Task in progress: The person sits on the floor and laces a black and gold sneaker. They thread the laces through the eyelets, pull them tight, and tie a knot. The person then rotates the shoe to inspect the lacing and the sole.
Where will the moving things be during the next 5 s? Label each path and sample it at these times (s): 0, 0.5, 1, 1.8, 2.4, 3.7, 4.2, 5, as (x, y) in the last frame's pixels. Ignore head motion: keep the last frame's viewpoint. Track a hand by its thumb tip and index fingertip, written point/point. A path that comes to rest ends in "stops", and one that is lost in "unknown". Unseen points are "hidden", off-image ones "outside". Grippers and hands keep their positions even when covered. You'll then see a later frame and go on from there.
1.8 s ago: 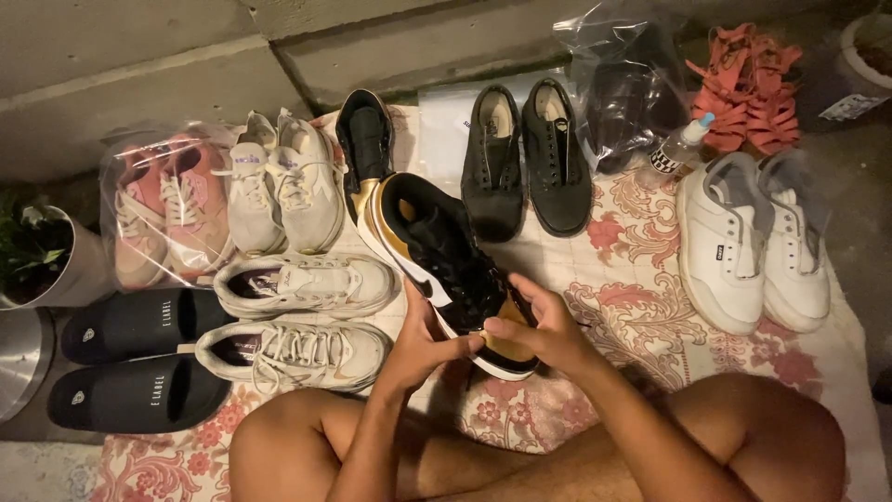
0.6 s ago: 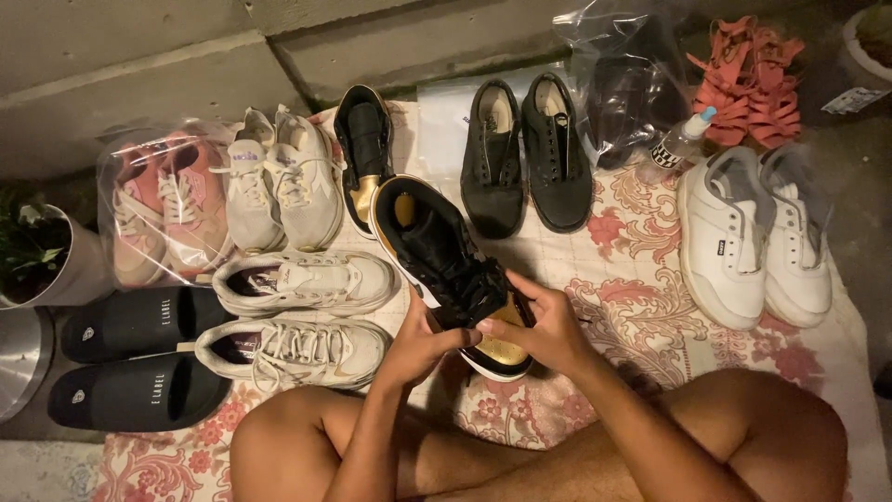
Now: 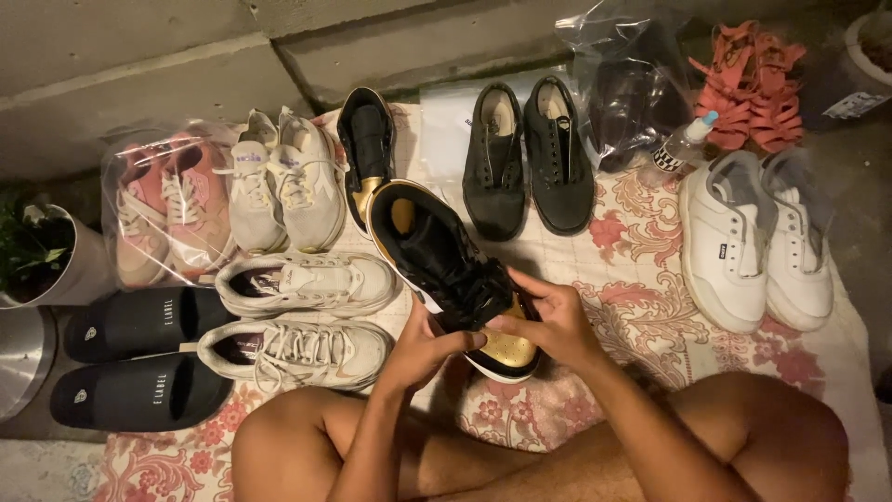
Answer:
black and gold sneaker with laces: (453, 279) (452, 279) (452, 278) (447, 275) (450, 267) (460, 236) (477, 242) (482, 246)
black shoelace: (479, 291) (481, 292) (481, 291) (469, 286) (471, 277) (474, 261) (489, 267) (500, 272)
left hand: (483, 345)/(450, 270) (486, 347)/(449, 268) (483, 342)/(451, 267) (474, 324)/(445, 268) (492, 323)/(451, 268) (468, 323)/(440, 261) (476, 320)/(449, 260) (485, 323)/(458, 258)
right hand: (496, 329)/(508, 269) (494, 328)/(508, 265) (496, 322)/(511, 266) (496, 315)/(502, 265) (498, 305)/(506, 256) (487, 323)/(506, 250) (484, 318)/(508, 252) (496, 308)/(501, 270)

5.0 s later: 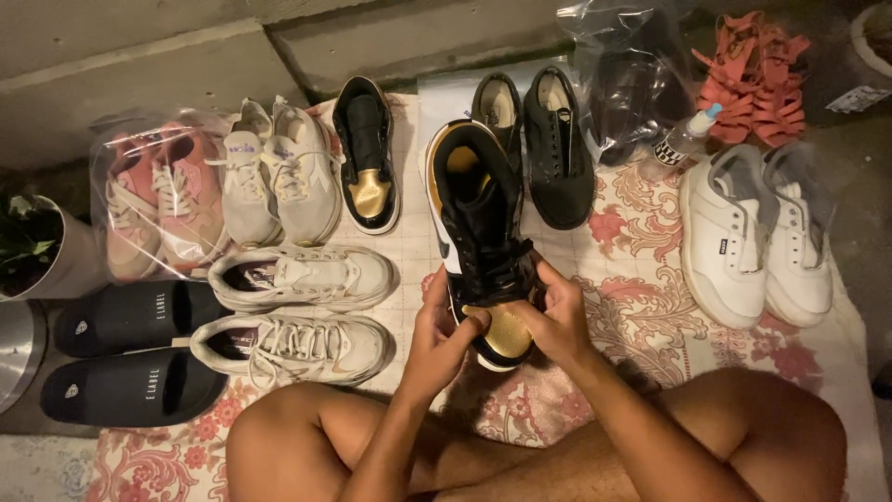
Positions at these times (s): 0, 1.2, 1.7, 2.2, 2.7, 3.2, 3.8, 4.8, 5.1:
black and gold sneaker with laces: (481, 241) (482, 232) (492, 235) (501, 226) (479, 251) (460, 271) (458, 279) (452, 289) (460, 295)
black shoelace: (499, 268) hidden (530, 249) (525, 256) (522, 262) (502, 264) (503, 269) (500, 269) (509, 277)
left hand: (485, 319)/(456, 253) (485, 325)/(448, 254) (507, 331)/(460, 253) (523, 358)/(475, 263) (435, 291)/(400, 240) (453, 287)/(419, 249) (470, 300)/(443, 268) (461, 286)/(437, 277) (480, 293)/(454, 282)
right hand: (495, 304)/(500, 265) (488, 343)/(500, 257) (475, 307)/(522, 243) (517, 317)/(525, 239) (495, 337)/(490, 272) (485, 336)/(477, 274) (480, 324)/(487, 311) (468, 325)/(477, 328) (472, 316)/(490, 309)

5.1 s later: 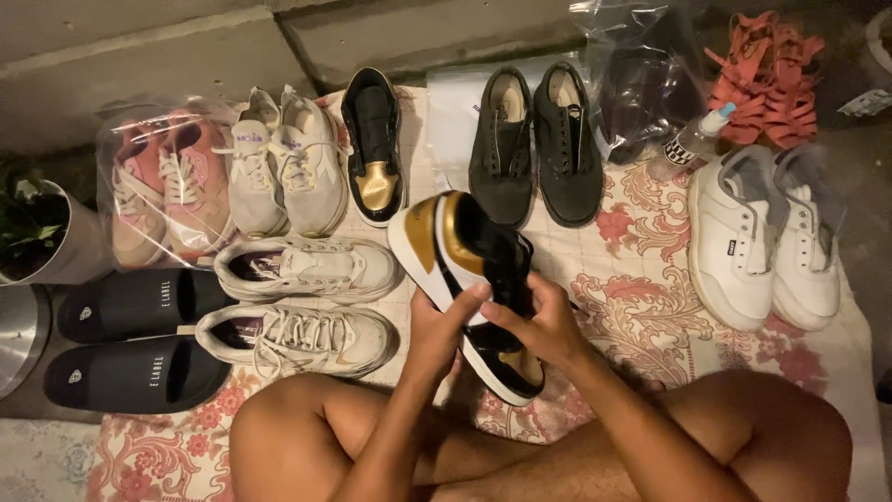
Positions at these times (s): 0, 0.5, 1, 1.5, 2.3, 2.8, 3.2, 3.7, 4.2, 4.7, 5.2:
black and gold sneaker with laces: (468, 289) (478, 290) (513, 292) (478, 290) (533, 262) (571, 268) (566, 278) (533, 278) (547, 282) stops
black shoelace: (519, 272) (528, 271) hidden hidden (488, 244) (517, 249) (517, 253) (490, 274) (521, 271) stops
left hand: (489, 287)/(462, 276) (484, 302)/(467, 278) (451, 298)/(453, 250) (492, 323)/(424, 245) (549, 348)/(524, 283) (515, 312)/(508, 272) (498, 298)/(460, 276) (427, 279)/(434, 256) (485, 350)/(462, 282) (489, 344)/(456, 268) (489, 336)/(462, 278)
right hand: (480, 310)/(498, 303) (477, 311)/(503, 308) (537, 291)/(525, 269) (496, 337)/(504, 278) (569, 286)/(581, 228) (599, 271)/(613, 256) (605, 275)/(617, 248) (592, 302)/(608, 224) (629, 266)/(634, 218) (621, 264)/(627, 219) (623, 260)/(629, 214)

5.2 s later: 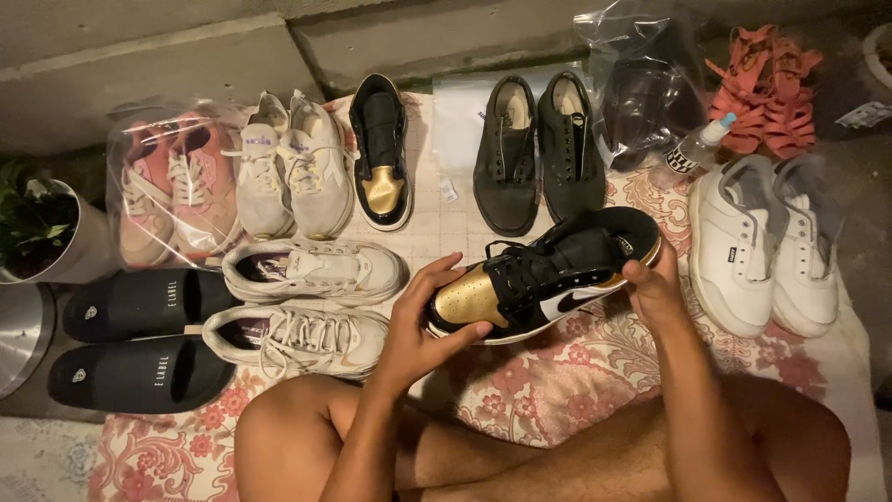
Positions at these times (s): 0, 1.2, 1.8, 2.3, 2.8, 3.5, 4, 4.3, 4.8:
black and gold sneaker with laces: (544, 278) (543, 312) (542, 297) (539, 290) (541, 283) (500, 286) (487, 294) stops
black shoelace: (519, 266) (490, 310) (496, 305) (504, 339) (519, 374) (510, 372) (511, 369) (508, 369) (504, 362)
left hand: (492, 330)/(466, 274) (509, 353)/(457, 277) (518, 330)/(503, 324) (542, 398)/(528, 389) (513, 360)/(489, 325) (510, 311)/(484, 264) (506, 312)/(478, 291) (505, 312)/(472, 286) (470, 309)/(451, 283)
right hand: (621, 260)/(627, 217) (570, 237)/(581, 215) (557, 245)/(576, 211) (565, 239)/(587, 204) (566, 232)/(588, 196) (489, 304)/(528, 241) (497, 319)/(505, 251) (495, 311)/(515, 275) (492, 310)/(504, 315)

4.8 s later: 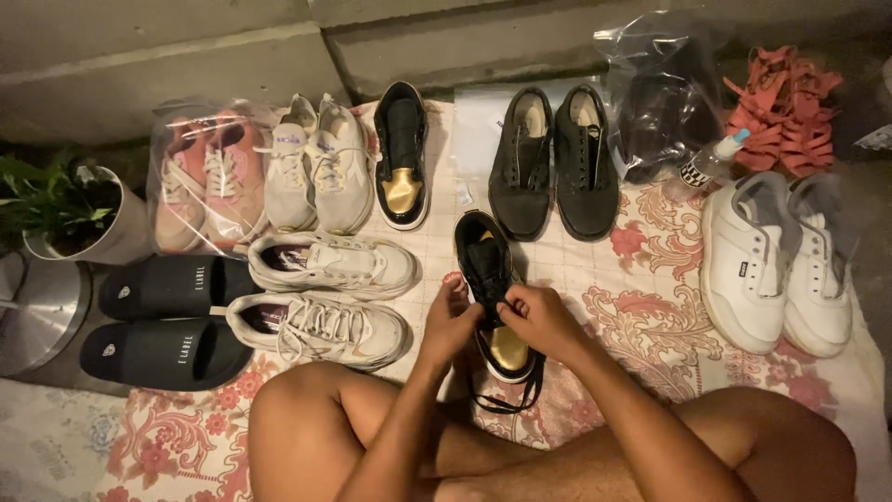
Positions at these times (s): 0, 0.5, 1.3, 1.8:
left hand: (480, 309)/(462, 284) (490, 305)/(494, 315) (495, 327)/(502, 325) (493, 315)/(474, 279)
right hand: (501, 311)/(512, 316) (494, 350)/(506, 349) (514, 332)/(524, 343) (511, 331)/(514, 328)

